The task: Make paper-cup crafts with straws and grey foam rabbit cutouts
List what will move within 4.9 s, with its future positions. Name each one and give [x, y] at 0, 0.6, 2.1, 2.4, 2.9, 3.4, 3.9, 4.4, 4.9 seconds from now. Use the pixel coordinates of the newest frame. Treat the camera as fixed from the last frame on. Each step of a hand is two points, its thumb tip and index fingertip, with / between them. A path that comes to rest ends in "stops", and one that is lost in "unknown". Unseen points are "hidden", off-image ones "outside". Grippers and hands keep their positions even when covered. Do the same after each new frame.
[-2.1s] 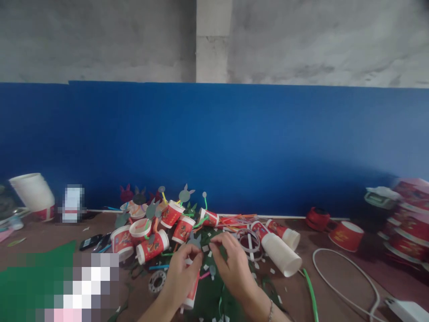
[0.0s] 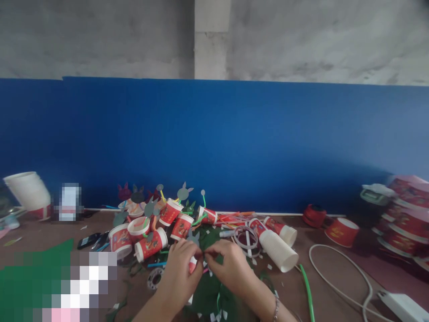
red paper cup with straws and grey foam rabbit: [192, 270] [192, 270] [192, 270] [192, 270] [180, 307] [189, 301] [212, 286] [212, 290] [212, 292]
left hand: [199, 257]/[200, 264] [199, 250]/[197, 260] [192, 239]/[193, 237] [167, 270]/[166, 269] [167, 249]/[164, 249] [176, 244]/[175, 247] [197, 246]/[196, 248] [203, 251]/[201, 255] [203, 253]/[203, 255]
right hand: [210, 256]/[204, 259] [228, 258]/[222, 257] [218, 230]/[222, 236] [210, 241]/[211, 237] [196, 255]/[200, 257] [196, 273]/[195, 273] [203, 253]/[205, 252] [201, 245]/[205, 250] [201, 249]/[206, 252]

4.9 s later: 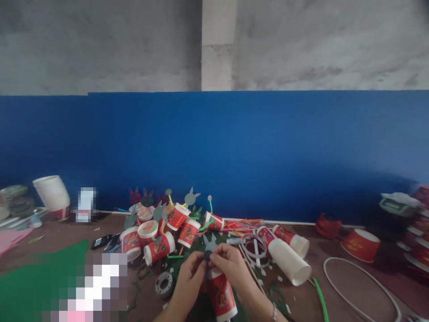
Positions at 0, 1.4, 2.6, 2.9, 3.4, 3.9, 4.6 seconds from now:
red paper cup with straws and grey foam rabbit: [221, 293] [218, 299] [209, 268] [205, 269] [211, 279] [211, 282] [208, 289]
left hand: [210, 259]/[210, 262] [205, 256]/[201, 268] [193, 246]/[192, 250] [191, 243]/[189, 249] [200, 248]/[198, 254] [200, 248]/[198, 257] [199, 249]/[197, 259]
right hand: [208, 255]/[214, 259] [213, 267]/[207, 265] [214, 258]/[211, 260] [224, 238]/[223, 245] [217, 245]/[212, 242] [216, 248]/[215, 253] [214, 253]/[213, 259]

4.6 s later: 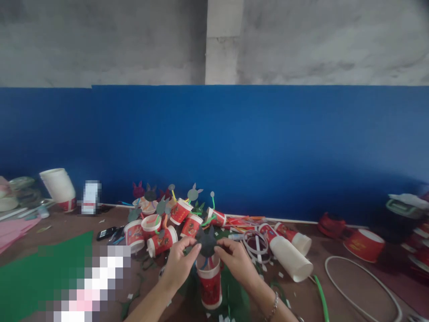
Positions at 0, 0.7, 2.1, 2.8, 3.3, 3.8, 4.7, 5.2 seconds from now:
red paper cup with straws and grey foam rabbit: [210, 282] [211, 276] [214, 282] [214, 282] [214, 268] [214, 261] [218, 282] [219, 282]
left hand: [202, 243]/[200, 253] [199, 239]/[199, 249] [201, 242]/[203, 251] [199, 240]/[195, 253] [201, 244]/[201, 242] [199, 244]/[200, 242] [206, 257]/[201, 264] [207, 255]/[205, 264]
right hand: [216, 247]/[215, 253] [217, 241]/[216, 245] [216, 242]/[215, 248] [215, 242]/[215, 248] [224, 236]/[223, 239] [225, 231]/[223, 235] [233, 243]/[227, 242] [230, 244]/[226, 243]

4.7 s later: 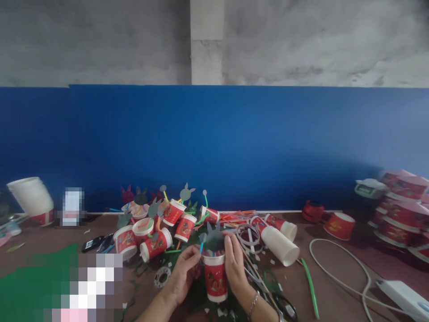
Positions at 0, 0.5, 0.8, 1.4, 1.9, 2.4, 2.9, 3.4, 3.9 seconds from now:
red paper cup with straws and grey foam rabbit: [215, 276] [216, 276] [213, 277] [211, 280] [212, 279] [213, 283] [213, 281] [211, 265] [206, 260]
left hand: [201, 254]/[198, 262] [203, 251]/[201, 261] [200, 248]/[204, 252] [202, 250]/[204, 245] [197, 246]/[201, 241] [203, 250]/[205, 248] [202, 248]/[204, 250] [219, 275]/[217, 251] [211, 263]/[208, 247]
right hand: [227, 237]/[221, 237] [224, 239]/[220, 238] [222, 240]/[218, 240] [219, 243]/[215, 242] [220, 243]/[216, 242] [218, 245]/[214, 244] [219, 244]/[215, 242] [224, 235]/[221, 234] [221, 235]/[219, 229]

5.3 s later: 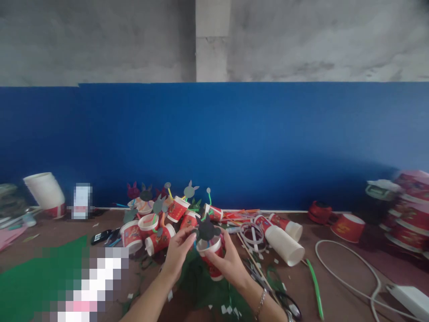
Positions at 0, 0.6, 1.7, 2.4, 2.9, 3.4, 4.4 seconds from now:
red paper cup with straws and grey foam rabbit: [212, 257] [210, 260] [198, 237] [197, 241] [198, 240] [199, 240] [205, 264]
left hand: [198, 233]/[198, 230] [198, 234]/[198, 239] [203, 240]/[202, 233] [206, 242]/[200, 232] [209, 244]/[202, 238] [209, 246]/[200, 237] [202, 241]/[204, 236]
right hand: [207, 251]/[213, 229] [204, 255]/[208, 232] [203, 255]/[203, 260] [200, 257]/[200, 265] [200, 256]/[200, 266] [217, 242]/[215, 240] [218, 241]/[219, 241]

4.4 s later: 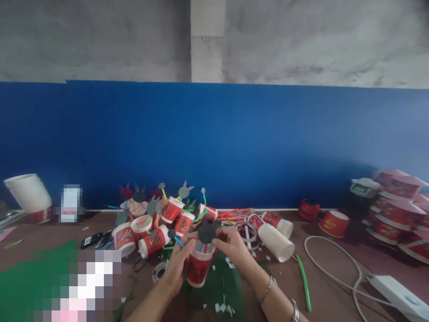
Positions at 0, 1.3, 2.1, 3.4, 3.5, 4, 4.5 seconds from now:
white marker pen: [227, 229] [227, 229] [227, 229] hidden hidden [232, 259] [222, 267]
thin white tape ring: [246, 233] [246, 233] [233, 225] stops
left hand: [196, 241]/[198, 236] [192, 239]/[189, 238] [192, 238]/[188, 239] [192, 238]/[188, 240] [191, 238]/[188, 239] [192, 238]/[189, 239] [192, 240]/[189, 242]
right hand: [213, 241]/[214, 240] [256, 233]/[252, 237] [250, 228]/[248, 226] [223, 236]/[216, 219] [226, 229]/[218, 222] [215, 234]/[212, 239] [210, 248]/[210, 251]

